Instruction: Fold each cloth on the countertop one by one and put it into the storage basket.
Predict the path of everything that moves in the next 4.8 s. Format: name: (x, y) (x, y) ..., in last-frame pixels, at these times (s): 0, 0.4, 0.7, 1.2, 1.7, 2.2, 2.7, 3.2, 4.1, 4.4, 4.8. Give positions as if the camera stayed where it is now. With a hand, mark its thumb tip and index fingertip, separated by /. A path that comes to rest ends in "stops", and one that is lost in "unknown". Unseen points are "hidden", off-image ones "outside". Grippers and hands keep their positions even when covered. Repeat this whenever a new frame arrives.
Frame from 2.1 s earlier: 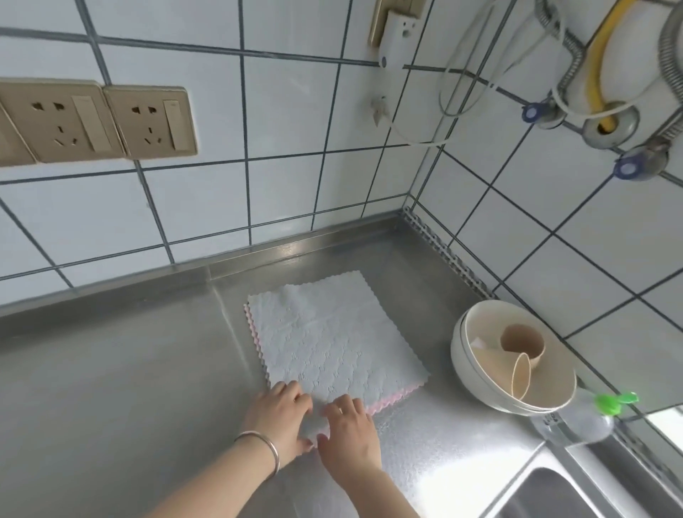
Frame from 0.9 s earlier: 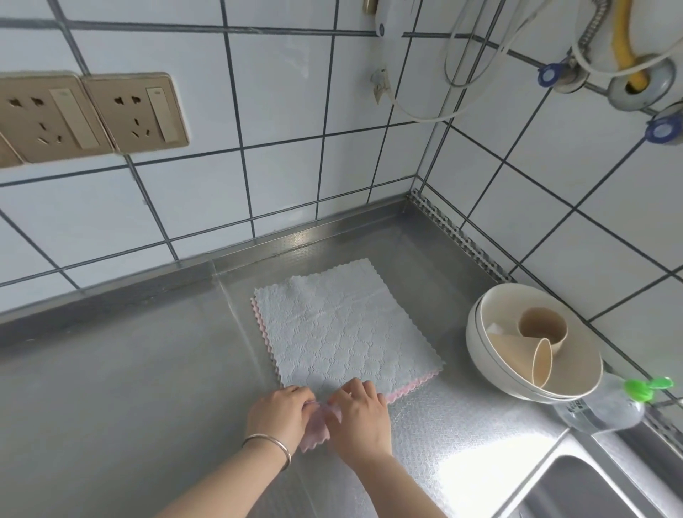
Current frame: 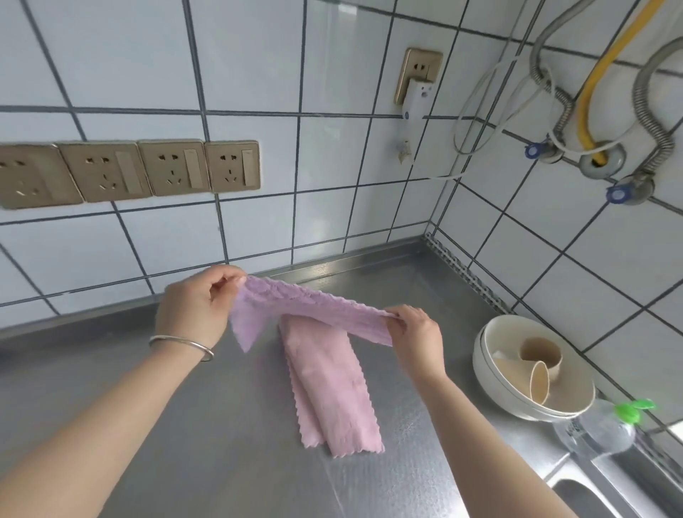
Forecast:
purple and gray cloth: (309, 304) (169, 384) (97, 424) (61, 392) (116, 475) (146, 470) (152, 466) (139, 461) (140, 451) (139, 458) (134, 461)
left hand: (242, 277)/(246, 279) (8, 293)/(27, 298) outside outside outside (29, 433)/(41, 432) (44, 407)/(45, 421) (125, 407)/(121, 396) outside/(105, 489) outside outside
right hand: (392, 319)/(385, 316) (276, 345)/(312, 341) (221, 321)/(219, 328) (212, 383)/(202, 383) outside (236, 368)/(231, 380) (231, 350)/(243, 353) (139, 410)/(147, 393) outside/(149, 481) (197, 508)/(227, 461) outside/(214, 497)

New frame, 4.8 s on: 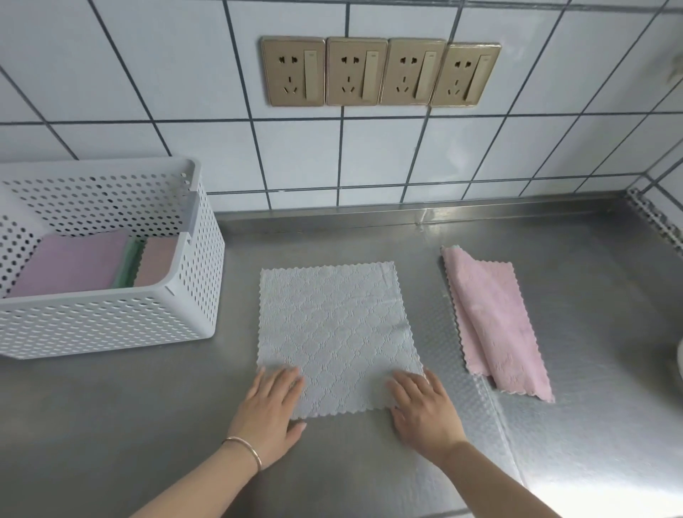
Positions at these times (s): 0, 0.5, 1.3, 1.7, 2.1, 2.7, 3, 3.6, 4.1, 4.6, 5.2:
purple and gray cloth: (335, 336) (335, 334) (334, 409) (333, 396) (333, 384) stops
left hand: (300, 427)/(294, 388) (263, 439)/(289, 400) (263, 451)/(231, 446) (262, 390)/(247, 404) (257, 354)/(254, 350) (257, 348)/(256, 355) (257, 349)/(256, 369) (259, 390)/(271, 373) (265, 413)/(260, 375) (314, 396)/(304, 366) (320, 391)/(300, 359)
right hand: (400, 404)/(390, 385) (423, 403)/(401, 383) (437, 431)/(444, 431) (419, 383)/(428, 387) (406, 352)/(402, 356) (407, 343)/(399, 346) (401, 340)/(403, 345) (411, 384)/(416, 385) (412, 405)/(411, 387) (339, 391)/(348, 360) (392, 381)/(401, 351)

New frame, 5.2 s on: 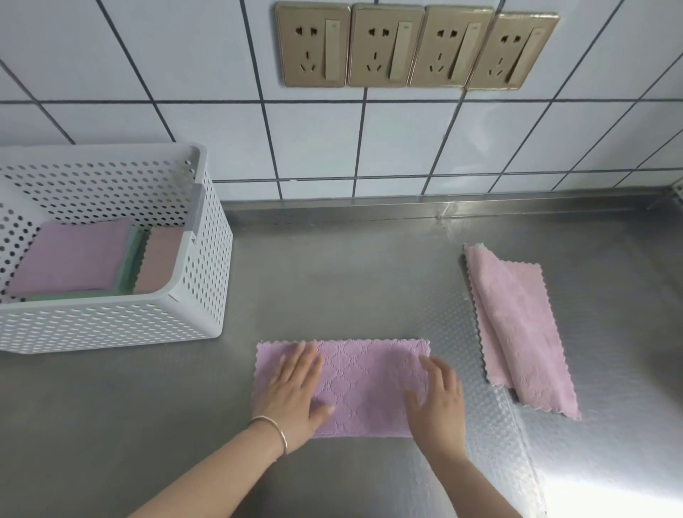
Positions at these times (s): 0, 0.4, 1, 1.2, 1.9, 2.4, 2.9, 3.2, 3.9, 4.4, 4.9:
purple and gray cloth: (347, 387) (354, 388) (347, 406) (326, 406) (300, 389) (292, 390) (292, 388) (297, 385) (297, 385) (295, 391) (296, 428)
left hand: (332, 399)/(311, 362) (355, 422)/(347, 349) (371, 358)/(353, 323) (344, 344)/(334, 350) (271, 358)/(272, 380) (263, 362)/(258, 377) (281, 379)/(272, 350) (298, 393)/(289, 355) (303, 398)/(294, 357) (259, 402)/(259, 389) (274, 396)/(276, 410)
right hand: (408, 391)/(419, 359) (424, 395)/(428, 387) (394, 390)/(396, 383) (348, 402)/(347, 396) (337, 448)/(318, 385) (336, 426)/(314, 384) (308, 403)/(308, 371) (306, 385)/(321, 354) (306, 396)/(312, 350) (340, 387)/(352, 366) (339, 399)/(343, 419)

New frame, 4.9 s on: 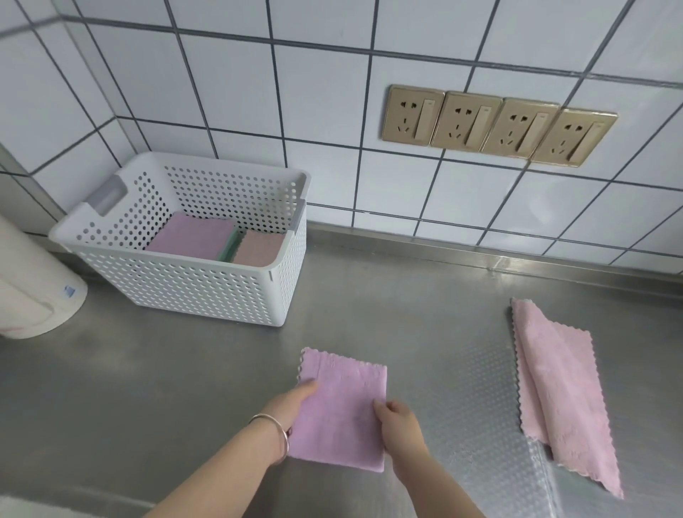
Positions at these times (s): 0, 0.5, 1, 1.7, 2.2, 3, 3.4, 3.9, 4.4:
purple and gray cloth: (339, 409) (304, 327) (195, 187) (250, 235) (258, 251) (265, 256) (252, 245) stops
left hand: (321, 383)/(317, 400) (263, 300)/(255, 337) (169, 157)/(180, 174) (235, 229)/(226, 238) (243, 243)/(237, 249) (263, 279)/(270, 244) (252, 230)/(258, 229) (331, 213)/(336, 220) (492, 399)/(493, 401)
right hand: (375, 404)/(377, 421) (347, 308)/(348, 343) (247, 174)/(240, 202) (287, 229)/(288, 231) (294, 238)/(301, 228) (269, 277)/(291, 239) (264, 231)/(269, 231) (339, 236)/(340, 236) (483, 427)/(493, 425)

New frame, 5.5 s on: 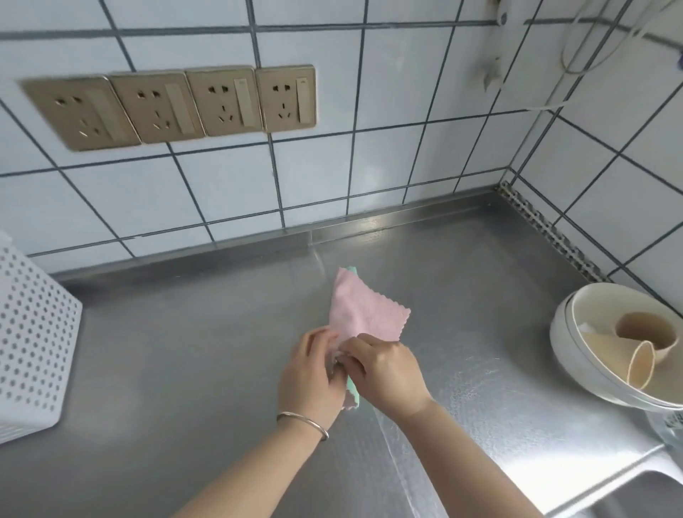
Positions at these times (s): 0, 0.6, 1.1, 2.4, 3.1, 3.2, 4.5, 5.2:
pink and green cloth: (363, 318) (269, 373) (218, 369) (206, 401) (225, 404) (225, 404) (221, 395) (214, 398)
left hand: (337, 360)/(341, 336) (121, 385)/(136, 380) (34, 336)/(42, 335) (103, 515)/(110, 515) (133, 340)/(138, 354) (129, 341)/(137, 353) (164, 367)/(159, 358) (141, 479)/(129, 440)
right hand: (347, 350)/(347, 360) (223, 325)/(243, 333) (259, 309)/(276, 298) (280, 469)/(291, 463) (277, 310)/(277, 323) (279, 309)/(282, 320) (248, 353)/(264, 332) (255, 457)/(279, 413)

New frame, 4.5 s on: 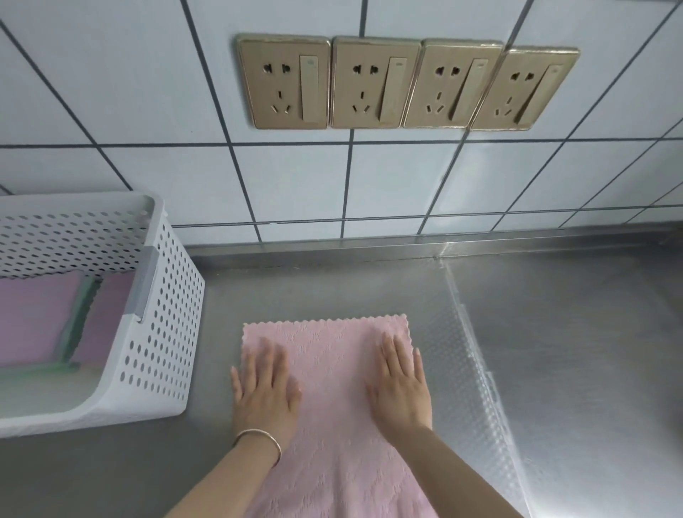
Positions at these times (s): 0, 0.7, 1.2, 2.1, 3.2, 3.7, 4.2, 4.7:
pink and green cloth: (333, 411) (334, 427) (332, 428) (337, 477) (335, 497) (333, 486) stops
left hand: (287, 374)/(275, 356) (268, 502)/(254, 451) outside/(254, 495) outside (236, 472)/(237, 485) (236, 454)/(224, 478) (234, 480)/(238, 466) (250, 499)/(235, 448)
right hand: (374, 378)/(386, 352) (386, 509)/(406, 458) (411, 517)/(418, 479) outside (412, 442)/(410, 447) (406, 427)/(407, 425) (429, 450)/(444, 440) (431, 477)/(433, 473)

